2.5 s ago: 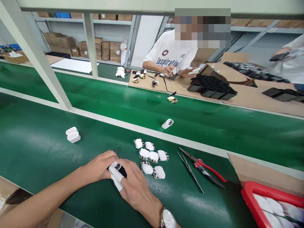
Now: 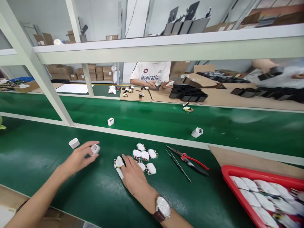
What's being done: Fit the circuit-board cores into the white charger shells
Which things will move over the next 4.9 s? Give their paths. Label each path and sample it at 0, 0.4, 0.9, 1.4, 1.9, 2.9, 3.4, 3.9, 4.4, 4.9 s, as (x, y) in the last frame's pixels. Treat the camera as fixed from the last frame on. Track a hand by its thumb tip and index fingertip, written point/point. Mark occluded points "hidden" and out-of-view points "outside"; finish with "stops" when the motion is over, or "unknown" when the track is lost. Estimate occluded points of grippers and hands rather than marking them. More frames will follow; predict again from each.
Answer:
white charger shell: (95, 149) (112, 157) (116, 160) (117, 161) (118, 159) (119, 135) (149, 143) (122, 117) (124, 119) (124, 119)
white charger shell: (74, 143) (74, 143) (74, 143) (74, 143) (74, 143) (74, 143) (74, 143) (74, 143) (76, 141) (114, 158)
white-topped circuit-board core: (141, 166) (141, 166) (141, 166) (141, 166) (141, 166) (141, 166) (141, 166) (141, 166) (129, 163) (125, 163)
left hand: (96, 154)/(92, 157) (114, 168)/(115, 147) (114, 165)/(119, 151) (115, 167)/(121, 155) (115, 168)/(120, 165) (116, 135)/(113, 134) (136, 140)/(134, 144) (119, 120)/(116, 121) (82, 142)/(81, 133) (120, 170)/(122, 150)
right hand: (122, 168)/(119, 165) (127, 166)/(123, 156) (131, 169)/(123, 160) (127, 168)/(122, 165) (127, 168)/(119, 162) (125, 175)/(120, 175) (138, 157)/(146, 143) (147, 153)/(145, 153) (134, 170)/(133, 170) (131, 170)/(129, 169)

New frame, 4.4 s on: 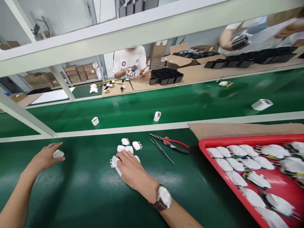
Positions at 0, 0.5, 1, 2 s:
white charger shell: (58, 154) (96, 163) (98, 162) (102, 164)
white-topped circuit-board core: (114, 162) (111, 163) (106, 163) hidden
left hand: (65, 154)/(64, 144) (105, 172)/(105, 151) (103, 168)/(102, 151) (103, 171)/(105, 170)
right hand: (120, 168)/(118, 169) (117, 169)/(114, 169) (112, 167)/(104, 159) (111, 170)/(103, 166)

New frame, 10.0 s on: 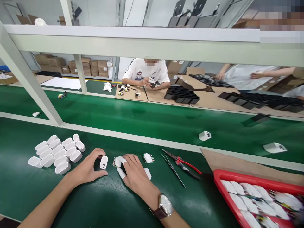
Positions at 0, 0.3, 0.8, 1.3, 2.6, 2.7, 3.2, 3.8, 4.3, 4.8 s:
white charger shell: (104, 162) (108, 157) (112, 164) (112, 159) (139, 164) (148, 171) (114, 120) (142, 128) stops
white charger shell: hidden hidden hidden hidden hidden hidden hidden (112, 155) (95, 146) (79, 136)
white charger shell: hidden hidden hidden hidden hidden hidden hidden hidden (85, 142) (98, 145)
white-topped circuit-board core: hidden hidden hidden hidden hidden (130, 166) (129, 167) (121, 166) (114, 166) (115, 166)
left hand: (106, 171)/(105, 157) (107, 170)/(109, 153) (108, 179)/(113, 160) (113, 174)/(112, 161) (111, 175)/(114, 177) (112, 171)/(114, 173) (102, 122)/(100, 118) (109, 154)/(116, 146) (88, 146)/(88, 147) (97, 150)/(103, 140)
right hand: (122, 166)/(119, 163) (121, 168)/(117, 160) (123, 169)/(120, 160) (120, 174)/(116, 166) (130, 162)/(127, 157) (134, 161)/(133, 157) (136, 166)/(137, 163) (126, 166)/(125, 160) (117, 172)/(117, 170) (121, 173)/(117, 170)

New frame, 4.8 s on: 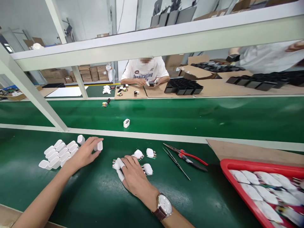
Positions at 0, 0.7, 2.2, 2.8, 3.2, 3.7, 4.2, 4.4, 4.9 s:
white charger shell: (81, 139) (81, 139) (81, 139) (81, 139) (81, 139) (81, 139) (81, 139) (81, 140) (110, 165)
white charger shell: (99, 146) (108, 158) (109, 164) (108, 165) (111, 161) (122, 155) (102, 121) (105, 122) (105, 122)
left hand: (98, 151)/(103, 141) (116, 172)/(116, 155) (117, 176)/(117, 166) (115, 174)/(116, 164) (112, 171)/(114, 171) (113, 153)/(112, 156) (98, 124)/(95, 122) (91, 135)/(87, 128) (118, 159)/(117, 161)
right hand: (123, 170)/(119, 168) (124, 166)/(119, 156) (115, 174)/(113, 169) (115, 173)/(110, 165) (127, 163)/(120, 154) (131, 166)/(135, 163) (134, 166)/(134, 166) (132, 169)/(134, 162) (134, 159)/(134, 158)

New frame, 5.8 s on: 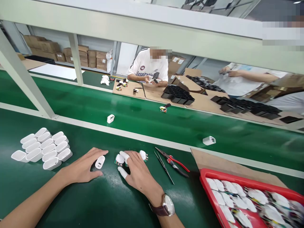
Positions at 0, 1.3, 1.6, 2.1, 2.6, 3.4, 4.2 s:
white charger shell: (100, 162) (97, 161) (98, 160) (99, 162) (99, 162) (103, 163) (107, 166)
white-topped circuit-board core: (120, 159) (120, 160) (117, 158) (114, 161) (111, 164) (109, 165) (108, 166)
left hand: (99, 171)/(108, 153) (99, 169)/(106, 155) (102, 168)/(105, 153) (99, 170)/(106, 153) (103, 175)/(106, 155) (104, 167)/(108, 149) (106, 172)/(109, 153)
right hand: (123, 164)/(119, 157) (126, 164)/(118, 153) (127, 162)/(119, 156) (123, 165)/(114, 154) (113, 169)/(114, 164) (115, 171)/(110, 161) (108, 175)/(105, 167)

